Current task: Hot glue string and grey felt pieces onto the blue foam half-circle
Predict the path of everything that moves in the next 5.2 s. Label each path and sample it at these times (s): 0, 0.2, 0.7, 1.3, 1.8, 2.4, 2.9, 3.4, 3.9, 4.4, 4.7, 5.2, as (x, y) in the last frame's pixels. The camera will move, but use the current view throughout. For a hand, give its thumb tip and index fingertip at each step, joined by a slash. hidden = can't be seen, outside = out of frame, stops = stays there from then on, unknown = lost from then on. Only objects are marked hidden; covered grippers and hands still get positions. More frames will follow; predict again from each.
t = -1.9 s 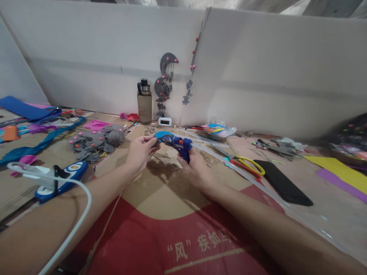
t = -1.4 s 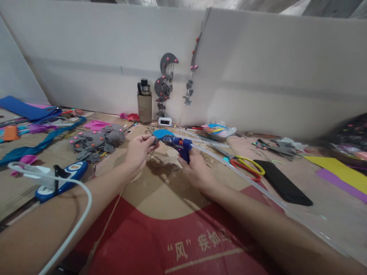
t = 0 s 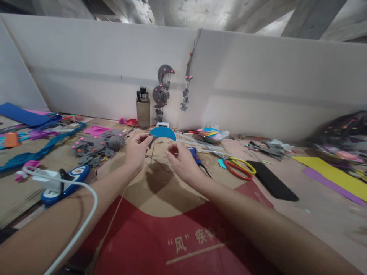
blue hot glue gun: (193, 154) (193, 154) (193, 154) (193, 154) (193, 154) (193, 154) (193, 154) (193, 154) (193, 154) (189, 153) (190, 147) (183, 139)
blue foam half-circle: (163, 133) (164, 135) (169, 137) (169, 137) (170, 138) (170, 136) (161, 138) (156, 134) (155, 132) (144, 129) (148, 132) (149, 132)
grey string: (153, 154) (152, 153) (161, 146) (160, 145) (161, 146) (161, 147) (161, 147) (162, 148) (162, 147) (158, 158) (159, 159) (159, 155)
left hand: (153, 137)/(153, 137) (154, 138)/(153, 137) (160, 141)/(157, 141) (159, 140)/(156, 142) (158, 141)/(156, 142) (156, 142)/(157, 141) (166, 147)/(162, 146) (164, 145)/(162, 147) (164, 143)/(160, 145) (153, 137)/(148, 141) (156, 140)/(154, 143) (158, 142)/(156, 145)
right hand: (168, 151)/(169, 150) (150, 148)/(155, 143) (165, 143)/(164, 145) (166, 143)/(165, 145) (167, 143)/(166, 145) (166, 143)/(166, 147) (165, 144)/(161, 146) (167, 145)/(169, 142) (166, 145)/(170, 143) (191, 146)/(195, 147) (191, 156)/(191, 155) (179, 150)/(180, 141)

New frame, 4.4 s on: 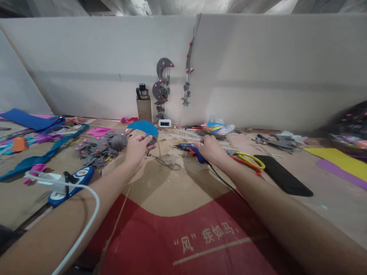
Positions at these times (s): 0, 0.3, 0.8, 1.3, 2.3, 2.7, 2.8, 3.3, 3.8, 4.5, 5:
blue hot glue gun: (192, 150) (192, 144) (184, 136) (183, 138) (180, 142) (180, 142) (180, 142) (181, 142) (183, 142) (189, 147) (198, 152)
blue foam half-circle: (144, 127) (149, 130) (150, 131) (152, 131) (152, 131) (152, 131) (151, 131) (149, 130) (148, 129) (152, 127) (156, 127)
grey string: (160, 157) (161, 157) (161, 153) (162, 152) (163, 153) (163, 153) (162, 153) (161, 153) (161, 153) (160, 155) (162, 143)
left hand: (154, 135)/(149, 139) (158, 138)/(155, 141) (160, 140)/(157, 143) (160, 141)/(159, 144) (161, 142)/(159, 145) (160, 141)/(158, 144) (160, 141)/(158, 144) (158, 140)/(158, 143) (157, 138)/(156, 141) (159, 137)/(157, 140) (161, 139)/(160, 140)
right hand: (194, 143)/(198, 143) (195, 152)/(195, 151) (181, 148)/(182, 138) (180, 150)/(180, 141) (179, 152)/(178, 140) (180, 152)/(179, 140) (180, 152)/(179, 140) (180, 151)/(181, 139) (182, 151)/(182, 139) (189, 148)/(195, 146) (164, 141)/(167, 141)

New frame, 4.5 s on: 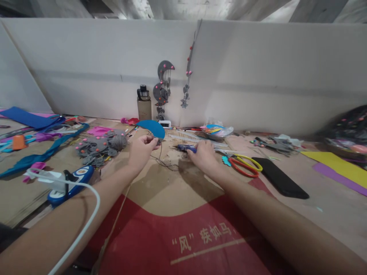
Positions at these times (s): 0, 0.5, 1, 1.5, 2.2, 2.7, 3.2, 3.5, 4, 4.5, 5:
blue hot glue gun: (189, 148) (196, 151) stops
blue foam half-circle: (153, 128) (157, 128) (157, 129) (157, 130) (158, 132) (165, 132) (173, 138) (171, 138) (169, 136) (160, 131) (158, 131)
grey string: (160, 155) (162, 143) (167, 144) (167, 144) (165, 144) (171, 142) (164, 146) (164, 146) (163, 145) (160, 143) (162, 140)
left hand: (159, 138)/(157, 140) (161, 139)/(160, 140) (163, 140)/(160, 142) (163, 140)/(160, 142) (159, 141)/(160, 140) (169, 147)/(164, 143) (166, 145)/(163, 147) (164, 142)/(161, 142) (163, 139)/(160, 140) (152, 135)/(151, 135) (150, 135)/(149, 135)
right hand: (189, 149)/(195, 147) (164, 141)/(167, 142) (171, 141)/(171, 143) (171, 141)/(170, 143) (168, 140)/(168, 144) (174, 139)/(173, 143) (168, 144)/(163, 143) (169, 145)/(169, 145) (169, 145)/(169, 147) (166, 144)/(169, 147) (170, 145)/(173, 145)

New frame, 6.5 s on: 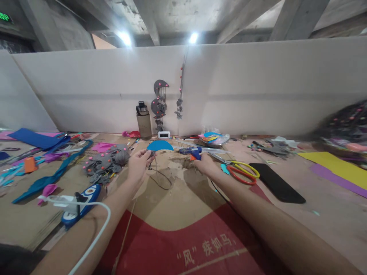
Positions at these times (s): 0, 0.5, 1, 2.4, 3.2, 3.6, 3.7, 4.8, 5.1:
blue hot glue gun: (193, 153) (177, 150) (175, 153) (177, 155) (188, 156) (192, 162) stops
grey string: (159, 173) (157, 171) (158, 170) (157, 168) (161, 174) (156, 162) (156, 162) (158, 153) (158, 154)
left hand: (153, 150)/(151, 151) (157, 153)/(155, 154) (160, 155)/(158, 156) (157, 153)/(156, 154) (147, 147)/(146, 147) (154, 151)/(154, 148) (155, 152)/(155, 149) (156, 149)/(152, 150) (155, 149)/(152, 151)
right hand: (193, 161)/(194, 160) (177, 161)/(174, 152) (176, 162)/(173, 156) (179, 164)/(176, 157) (189, 166)/(189, 164) (167, 159)/(170, 155) (159, 158)/(164, 153) (164, 150)/(162, 153) (164, 150)/(162, 153)

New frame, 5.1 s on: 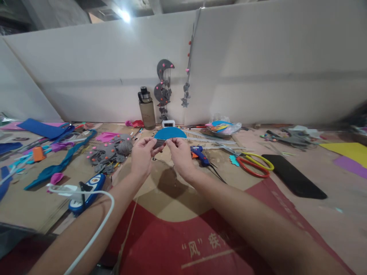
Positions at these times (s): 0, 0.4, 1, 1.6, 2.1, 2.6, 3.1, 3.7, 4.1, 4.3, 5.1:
blue hot glue gun: (198, 153) (198, 153) (198, 153) (198, 153) (198, 153) (198, 153) (198, 153) (198, 153) (198, 153) (196, 153) (190, 154)
blue foam half-circle: (170, 134) (170, 134) (172, 134) (172, 134) (159, 133) (158, 132) (157, 134) (153, 132) (138, 129) (139, 128) (141, 128)
grey string: (161, 144) (161, 144) (163, 146) (164, 146) (164, 146) (164, 146) (164, 148) (163, 144) (149, 166) (170, 150) (160, 158)
left hand: (158, 139)/(155, 141) (156, 140)/(154, 142) (161, 141)/(156, 144) (167, 149)/(164, 144) (163, 144)/(163, 146) (164, 143)/(164, 145) (164, 144)/(162, 147) (159, 139)/(157, 142) (145, 136)/(144, 136) (145, 135)/(144, 137) (149, 135)/(146, 139)
right hand: (168, 140)/(166, 143) (166, 140)/(165, 145) (167, 141)/(167, 145) (168, 142)/(167, 145) (169, 143)/(169, 142) (169, 144)/(168, 146) (170, 144)/(169, 147) (168, 144)/(168, 141) (156, 167)/(160, 174) (181, 149)/(182, 152) (196, 162)/(198, 161)

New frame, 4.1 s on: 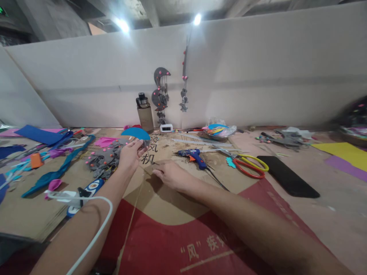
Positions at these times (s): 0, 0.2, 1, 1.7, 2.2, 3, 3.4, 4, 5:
blue hot glue gun: (193, 156) (191, 156) (188, 157) (175, 141) (186, 139) (180, 146) (176, 144) (172, 149) (177, 147)
blue foam half-circle: (136, 134) (137, 132) (140, 132) (144, 133) (146, 134) (145, 135) (143, 134) stops
grey string: (148, 170) (168, 153) (158, 161) (158, 161) (159, 156) (163, 153) (158, 158) stops
left hand: (144, 140)/(142, 141) (144, 140)/(143, 141) (147, 139)/(145, 143) (154, 142)/(150, 144) (155, 143)/(151, 144) (157, 143)/(152, 143) (154, 143)/(151, 143) (156, 144)/(153, 145) (153, 142)/(150, 142)
right hand: (155, 170)/(159, 177) (179, 152)/(180, 155) (194, 165)/(196, 164) (175, 153)/(173, 146) (178, 148)/(180, 144) (173, 154)/(176, 150) (174, 155)/(173, 152) (170, 158)/(169, 154) (175, 156)/(175, 153)

